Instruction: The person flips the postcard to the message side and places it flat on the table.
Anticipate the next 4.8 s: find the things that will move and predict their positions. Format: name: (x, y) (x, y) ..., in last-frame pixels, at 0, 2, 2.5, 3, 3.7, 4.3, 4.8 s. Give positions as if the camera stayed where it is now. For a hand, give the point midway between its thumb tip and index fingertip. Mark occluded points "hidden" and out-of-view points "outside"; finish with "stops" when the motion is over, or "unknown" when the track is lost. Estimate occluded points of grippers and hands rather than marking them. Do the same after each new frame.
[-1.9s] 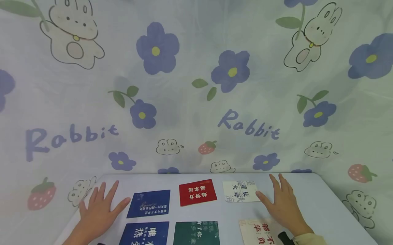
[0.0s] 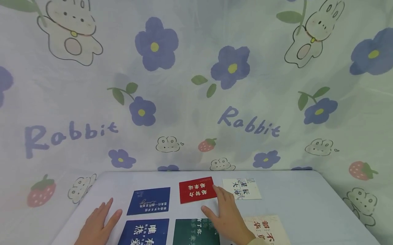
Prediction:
blue postcard with large white characters: (144, 235) (144, 235) (144, 235) (143, 235) (142, 233) (141, 229) (141, 227)
right hand: (200, 198) (162, 223) (159, 230) (156, 232) (155, 230) (157, 224) (156, 223)

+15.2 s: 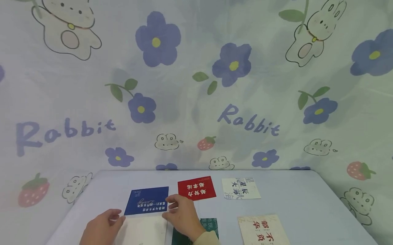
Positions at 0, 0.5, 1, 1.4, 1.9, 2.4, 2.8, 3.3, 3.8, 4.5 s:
blue postcard with small text and gold script: (147, 201) (147, 201) (147, 201) (148, 200) (148, 200) (148, 201) (148, 200) (146, 197) (145, 195) (146, 193)
left hand: (113, 221) (116, 208) (121, 199) (122, 197) (123, 199) (123, 198) (121, 196) (124, 193) (123, 194) (121, 190)
right hand: (155, 209) (156, 201) (157, 198) (155, 200) (155, 202) (154, 203) (154, 202) (154, 196) (153, 195) (157, 193)

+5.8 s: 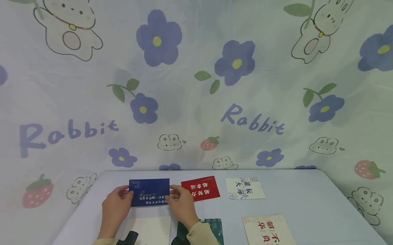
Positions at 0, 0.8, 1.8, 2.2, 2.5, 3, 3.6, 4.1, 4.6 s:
left hand: (119, 191) (118, 191) (117, 189) (119, 191) (121, 194) (122, 196) stops
right hand: (159, 193) (161, 191) (165, 187) (165, 187) (164, 188) (164, 189) (164, 194) (164, 195) (163, 197)

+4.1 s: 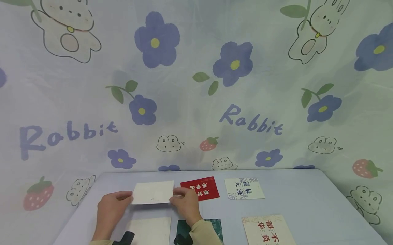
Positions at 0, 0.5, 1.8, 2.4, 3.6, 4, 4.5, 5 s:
blue postcard with small text and gold script: (153, 193) (153, 194) (154, 197) (155, 199) (158, 198) stops
left hand: (123, 198) (123, 199) (128, 202) (128, 202) (128, 197) (133, 193) (144, 188) (156, 185)
right hand: (164, 196) (163, 198) (163, 203) (161, 203) (159, 197) (166, 191) (183, 185) (196, 178)

